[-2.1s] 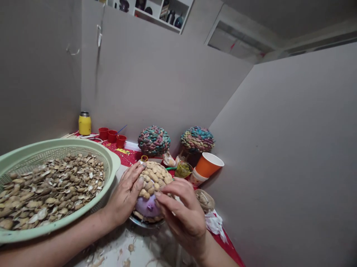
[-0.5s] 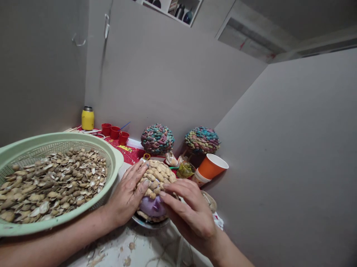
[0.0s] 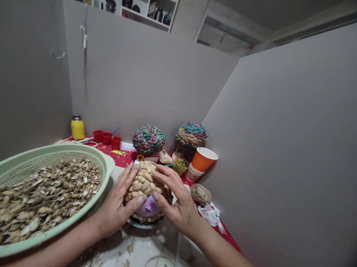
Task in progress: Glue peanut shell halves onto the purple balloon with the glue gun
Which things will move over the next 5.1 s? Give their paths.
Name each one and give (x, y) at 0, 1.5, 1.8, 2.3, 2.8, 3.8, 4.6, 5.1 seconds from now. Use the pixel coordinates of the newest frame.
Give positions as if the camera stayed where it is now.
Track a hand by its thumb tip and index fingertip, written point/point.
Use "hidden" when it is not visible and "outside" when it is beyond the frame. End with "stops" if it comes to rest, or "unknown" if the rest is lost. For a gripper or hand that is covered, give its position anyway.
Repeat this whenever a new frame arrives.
right hand: (155, 193)/(151, 175) (157, 193)/(155, 179) (152, 205)/(145, 203) (153, 203)/(146, 201) (156, 205)/(148, 203) (156, 205)/(151, 205) (154, 208)/(152, 208) (167, 208)/(155, 204)

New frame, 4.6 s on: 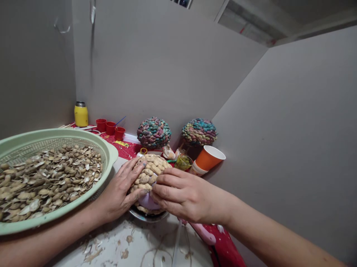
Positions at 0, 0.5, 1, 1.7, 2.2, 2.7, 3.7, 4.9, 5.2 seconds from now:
purple balloon covered in peanut shells: (150, 183) (151, 183) (153, 184) (152, 183) (151, 183) (152, 183) (156, 186) stops
left hand: (143, 189)/(147, 163) (143, 190)/(147, 164) (145, 191)/(146, 164) (145, 187)/(144, 164) (144, 187)/(143, 164) (145, 187)/(143, 164) (139, 184)/(145, 171) (152, 187)/(149, 188) (152, 185)/(149, 187)
right hand: (158, 202)/(155, 201) (172, 204)/(159, 198) (164, 190)/(163, 166) (160, 186)/(160, 163) (159, 184)/(158, 163) (158, 184)/(159, 163) (183, 186)/(179, 169) (161, 158)/(154, 151) (163, 159)/(155, 152)

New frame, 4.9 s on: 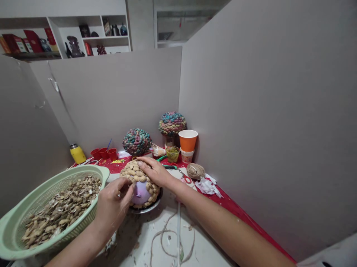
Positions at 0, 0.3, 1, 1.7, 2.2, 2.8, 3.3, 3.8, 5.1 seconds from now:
left hand: (132, 185)/(131, 187) (133, 185)/(132, 187) (130, 190)/(133, 188) (127, 190)/(126, 172) (132, 188)/(130, 170) (132, 189)/(129, 171) (130, 186)/(127, 169) (135, 187)/(132, 169) (180, 266)/(188, 265)
right hand: (137, 163)/(134, 160) (139, 163)/(135, 160) (141, 164)/(136, 161) (142, 165)/(138, 161) (142, 164)/(138, 161) (142, 165)/(138, 161) (142, 166)/(138, 162) (142, 166)/(137, 162) (152, 144)/(148, 143)

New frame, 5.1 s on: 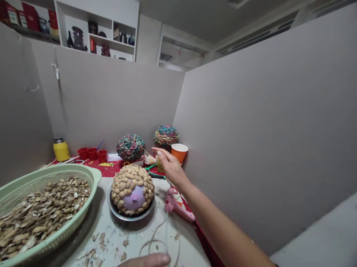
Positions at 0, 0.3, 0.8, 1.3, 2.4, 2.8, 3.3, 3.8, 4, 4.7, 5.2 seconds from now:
pink glue gun: (175, 204) (175, 204) (175, 204) (174, 204) (176, 188) (161, 207) (161, 212) (167, 210) (164, 210) (166, 211) (169, 207)
left hand: outside outside (139, 237)/(149, 213) (113, 236)/(124, 219) (114, 241)/(130, 234) (142, 223)/(145, 224) (149, 218)/(154, 216) (141, 215)/(143, 217) (147, 218)/(149, 217) (133, 209)/(135, 206) (102, 225)/(111, 227)
right hand: (157, 151)/(151, 149) (153, 132)/(141, 135) (177, 197)/(179, 195) (176, 209)/(174, 200) (166, 197)/(165, 203) (150, 219)/(144, 223) (153, 222)/(154, 227) (153, 221)/(148, 218) (152, 221)/(144, 210) (154, 224)/(152, 234) (156, 216)/(156, 226)

